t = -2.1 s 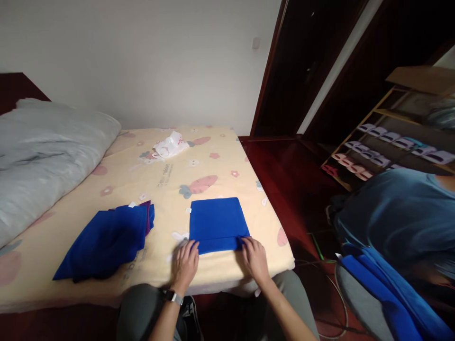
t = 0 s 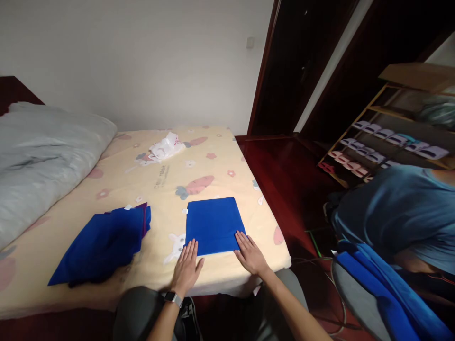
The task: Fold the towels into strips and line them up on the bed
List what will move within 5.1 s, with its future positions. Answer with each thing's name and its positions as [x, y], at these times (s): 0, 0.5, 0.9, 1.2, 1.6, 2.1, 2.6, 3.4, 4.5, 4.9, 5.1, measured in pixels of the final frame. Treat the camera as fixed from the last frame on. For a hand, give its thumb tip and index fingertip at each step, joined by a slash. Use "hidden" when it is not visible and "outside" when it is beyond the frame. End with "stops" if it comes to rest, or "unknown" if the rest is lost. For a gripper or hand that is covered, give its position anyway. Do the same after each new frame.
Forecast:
left hand: [202, 260]/[198, 242] [190, 260]/[189, 242] [185, 258]/[188, 249] [184, 258]/[188, 244] stops
right hand: [236, 251]/[235, 234] [242, 251]/[238, 233] [246, 251]/[240, 240] stops

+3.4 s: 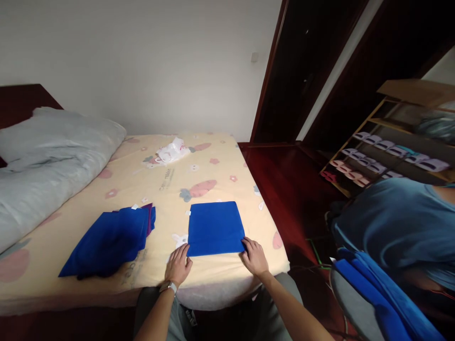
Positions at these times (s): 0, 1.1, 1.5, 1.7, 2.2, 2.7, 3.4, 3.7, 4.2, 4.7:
left hand: [187, 258]/[191, 244] [186, 257]/[190, 244] [186, 257]/[190, 243] [186, 258]/[190, 242] [186, 258]/[190, 243] [189, 254]/[191, 243] [191, 238]/[190, 238] [189, 241]/[189, 240] [190, 248]/[188, 252] [190, 246]/[187, 244]
right hand: [246, 251]/[241, 240] [245, 251]/[241, 240] [245, 251]/[241, 240] [245, 251]/[241, 239] [244, 251]/[240, 239] [245, 250]/[241, 238] [245, 231]/[241, 233] [247, 234]/[243, 233] [246, 239]/[243, 242] [245, 238]/[244, 232]

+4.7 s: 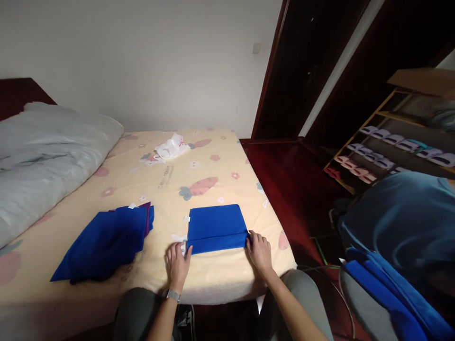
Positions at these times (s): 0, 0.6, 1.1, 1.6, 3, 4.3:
left hand: [190, 248]/[186, 245] [204, 256]/[201, 239] [199, 257]/[195, 240] [185, 258]/[185, 244] [183, 259]/[186, 246] [190, 251]/[197, 240]
right hand: [248, 239]/[247, 232] [227, 252]/[226, 235] [240, 247]/[240, 231] [256, 253]/[256, 238] [257, 253]/[255, 237] [250, 247]/[243, 237]

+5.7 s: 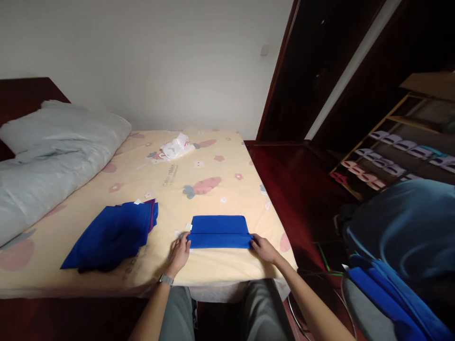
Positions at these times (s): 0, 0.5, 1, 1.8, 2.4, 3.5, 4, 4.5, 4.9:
blue towel: [220, 232] [220, 232] [220, 231] [219, 231] [219, 226] [219, 221] stops
left hand: [190, 241]/[191, 234] [199, 244]/[201, 232] [212, 250]/[213, 234] [193, 248]/[195, 234] [191, 235]/[192, 231] [218, 233]/[222, 220] [205, 231]/[207, 218] [203, 233]/[204, 219] [201, 229]/[201, 215]
right hand: [251, 239]/[248, 237] [247, 240]/[243, 230] [229, 250]/[226, 234] [248, 247]/[244, 232] [249, 235]/[246, 230] [223, 230]/[221, 217] [234, 229]/[230, 216] [234, 228]/[236, 213] [229, 230]/[227, 216]

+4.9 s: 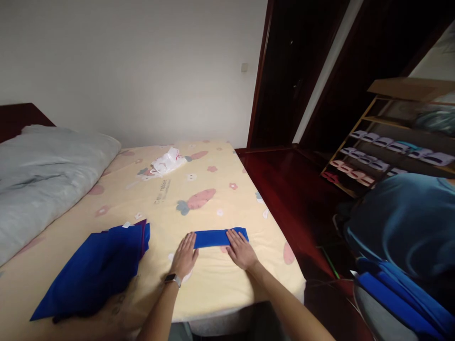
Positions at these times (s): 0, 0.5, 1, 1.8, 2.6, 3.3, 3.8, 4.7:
left hand: [198, 249]/[197, 234] [189, 248]/[196, 237] [188, 239]/[188, 235] [202, 256]/[202, 241] [213, 245]/[214, 231] [187, 257]/[182, 243] [174, 263]/[173, 254] [175, 263]/[173, 255]
right hand: [228, 248]/[225, 232] [244, 241]/[238, 228] [246, 233]/[244, 228] [234, 250]/[232, 234] [223, 246]/[223, 229] [248, 244]/[247, 231] [251, 249]/[239, 237] [247, 243]/[244, 235]

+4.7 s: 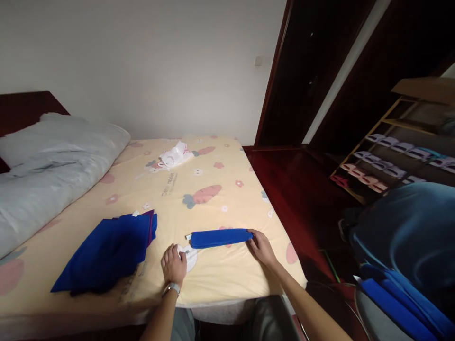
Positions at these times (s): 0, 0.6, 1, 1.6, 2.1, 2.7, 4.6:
blue towel: [221, 237] [214, 215] [215, 187] [234, 194] [245, 197] stops
blue towel: [108, 251] [108, 251] [108, 251] [108, 251] [108, 251] [108, 251] [132, 239]
left hand: [179, 252]/[178, 244] [179, 252]/[178, 245] [179, 252]/[178, 245] [180, 252]/[178, 244] [180, 252]/[178, 245] [179, 253]/[178, 245] [159, 237]/[161, 246]
right hand: [251, 238]/[247, 231] [228, 204]/[227, 200] [219, 171]/[220, 169] unknown

